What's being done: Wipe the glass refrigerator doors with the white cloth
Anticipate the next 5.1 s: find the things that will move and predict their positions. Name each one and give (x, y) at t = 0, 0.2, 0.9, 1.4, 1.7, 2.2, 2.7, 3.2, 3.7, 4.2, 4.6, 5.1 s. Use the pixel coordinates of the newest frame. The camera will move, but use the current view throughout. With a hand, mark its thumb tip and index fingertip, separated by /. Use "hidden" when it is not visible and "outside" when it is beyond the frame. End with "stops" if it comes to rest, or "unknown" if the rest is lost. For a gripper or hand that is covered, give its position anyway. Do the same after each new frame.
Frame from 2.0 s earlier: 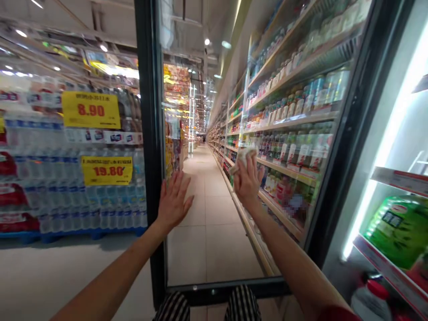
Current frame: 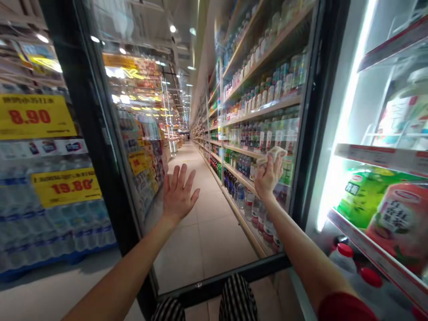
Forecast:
white cloth: (273, 159) (234, 174) (256, 168) (248, 176) (245, 173) (233, 179) (243, 154) (204, 137) (166, 157) (165, 194) (206, 179) (213, 172)
right hand: (258, 172)/(263, 158) (236, 185)/(231, 173) (252, 180)/(254, 167) (247, 186)/(245, 174) (243, 184)/(242, 171) (235, 189)/(230, 179) (232, 173)/(230, 160) (198, 165)/(193, 151) (172, 180)/(161, 168) (179, 196)/(165, 191) (212, 185)/(202, 176) (223, 180)/(214, 171)

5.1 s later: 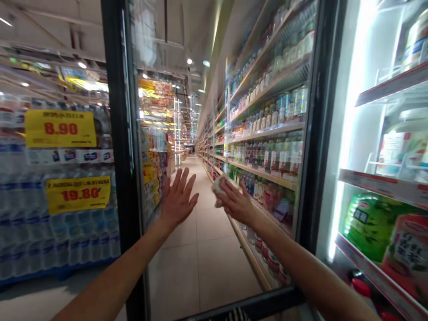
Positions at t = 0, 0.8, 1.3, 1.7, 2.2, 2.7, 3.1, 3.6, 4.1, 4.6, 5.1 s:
white cloth: (221, 188) (271, 159) (288, 211) (295, 200) (234, 217) (216, 207) (198, 179) (180, 180) (191, 203) (190, 233) (189, 189)
left hand: (196, 192)/(195, 174) (211, 177)/(210, 158) (215, 197)/(217, 178) (213, 213)/(216, 196) (207, 224)/(211, 209) (224, 229)/(227, 208) (209, 191)/(207, 172) (189, 207)/(196, 192) (188, 216)/(198, 204) (182, 230)/(196, 222) (185, 206)/(197, 195)
right hand: (230, 197)/(222, 188) (268, 169)/(269, 157) (281, 212)/(288, 201) (283, 209)/(292, 197) (237, 227)/(233, 213) (218, 228)/(213, 213) (230, 252)/(229, 237) (227, 229)/(227, 215) stops

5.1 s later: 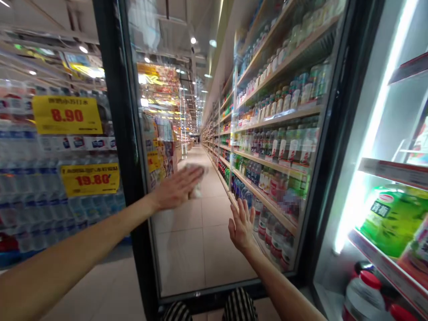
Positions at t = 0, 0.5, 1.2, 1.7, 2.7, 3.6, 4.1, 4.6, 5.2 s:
white cloth: (194, 177) (206, 143) (236, 159) (251, 153) (265, 177) (183, 188) (190, 219) (192, 190) (216, 192)
left hand: (190, 195)/(202, 184) (208, 168)/(218, 151) (234, 178)/(246, 165) (251, 174)/(259, 160) (262, 192)/(270, 179) (182, 203)/(190, 190) (180, 218)/(194, 206) (192, 206)/(187, 182) (191, 206)/(177, 186)
right hand: (234, 219)/(234, 205) (245, 205)/(250, 193) (246, 208)/(250, 194) (260, 206)/(267, 193) (272, 204)/(278, 189) (245, 207)/(246, 192) (234, 209)/(231, 194) (190, 203)/(185, 187) (219, 203)/(217, 190)

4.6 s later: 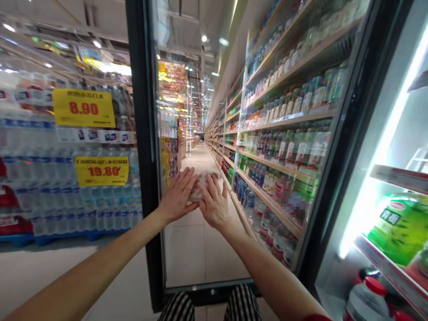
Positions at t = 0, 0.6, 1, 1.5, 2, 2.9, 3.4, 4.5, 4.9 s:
white cloth: (204, 185) (226, 188) (243, 187) (235, 201) (247, 204) (263, 206) (295, 199) (287, 187) (284, 181)
left hand: (203, 201)/(201, 177) (202, 201)/(191, 180) (203, 200)/(192, 181) (218, 221)/(218, 203) unknown
right hand: (201, 198)/(198, 182) (229, 200)/(227, 187) (240, 200)/(239, 187) (242, 212)/(239, 199) (250, 216)/(246, 204) (261, 218)/(260, 205) (275, 209)/(281, 196) (277, 198)/(278, 185) (274, 194)/(276, 181)

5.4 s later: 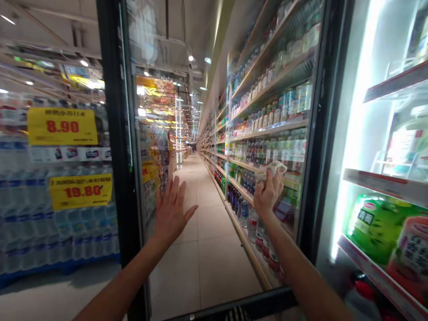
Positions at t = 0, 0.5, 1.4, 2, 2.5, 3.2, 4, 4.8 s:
white cloth: (272, 173) (241, 165) (238, 143) (235, 135) (224, 126) (172, 134) (214, 138) (268, 142)
left hand: (194, 206)/(185, 185) (191, 201)/(184, 180) (190, 159)/(182, 138) (191, 162)/(183, 140) (178, 165)/(170, 139) (140, 153)/(127, 126) (168, 165)/(161, 138) (197, 173)/(186, 148)
right hand: (256, 189)/(259, 174) (241, 177)/(239, 164) (246, 153)/(242, 140) (243, 147)/(237, 135) (221, 144)/(215, 131) (179, 152)/(170, 138) (217, 153)/(210, 139) (258, 155)/(259, 141)

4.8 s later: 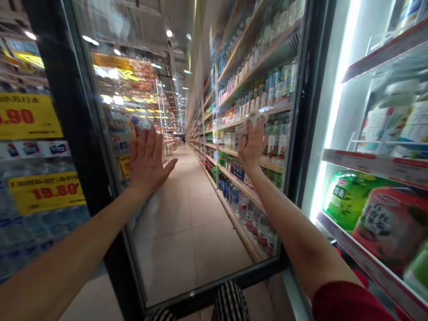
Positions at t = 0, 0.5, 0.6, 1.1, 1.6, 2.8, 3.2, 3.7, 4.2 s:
white cloth: (253, 125) (221, 146) (219, 148) (256, 142) (256, 151) (248, 166) (251, 168) (276, 169) (268, 172)
left hand: (178, 162)/(162, 135) (178, 161)/(162, 135) (177, 162)/(163, 136) (177, 162)/(164, 137) (176, 163)/(164, 138) (187, 185)/(184, 167) (191, 189)/(190, 170) (199, 195)/(192, 175) (203, 200)/(198, 180)
right hand: (243, 140)/(243, 125) (226, 160)/(223, 145) (224, 161)/(220, 148) (251, 157)/(251, 144) (248, 167)/(247, 154) (243, 180)/(241, 168) (246, 182)/(243, 171) (260, 180)/(263, 167) (257, 185)/(260, 172)

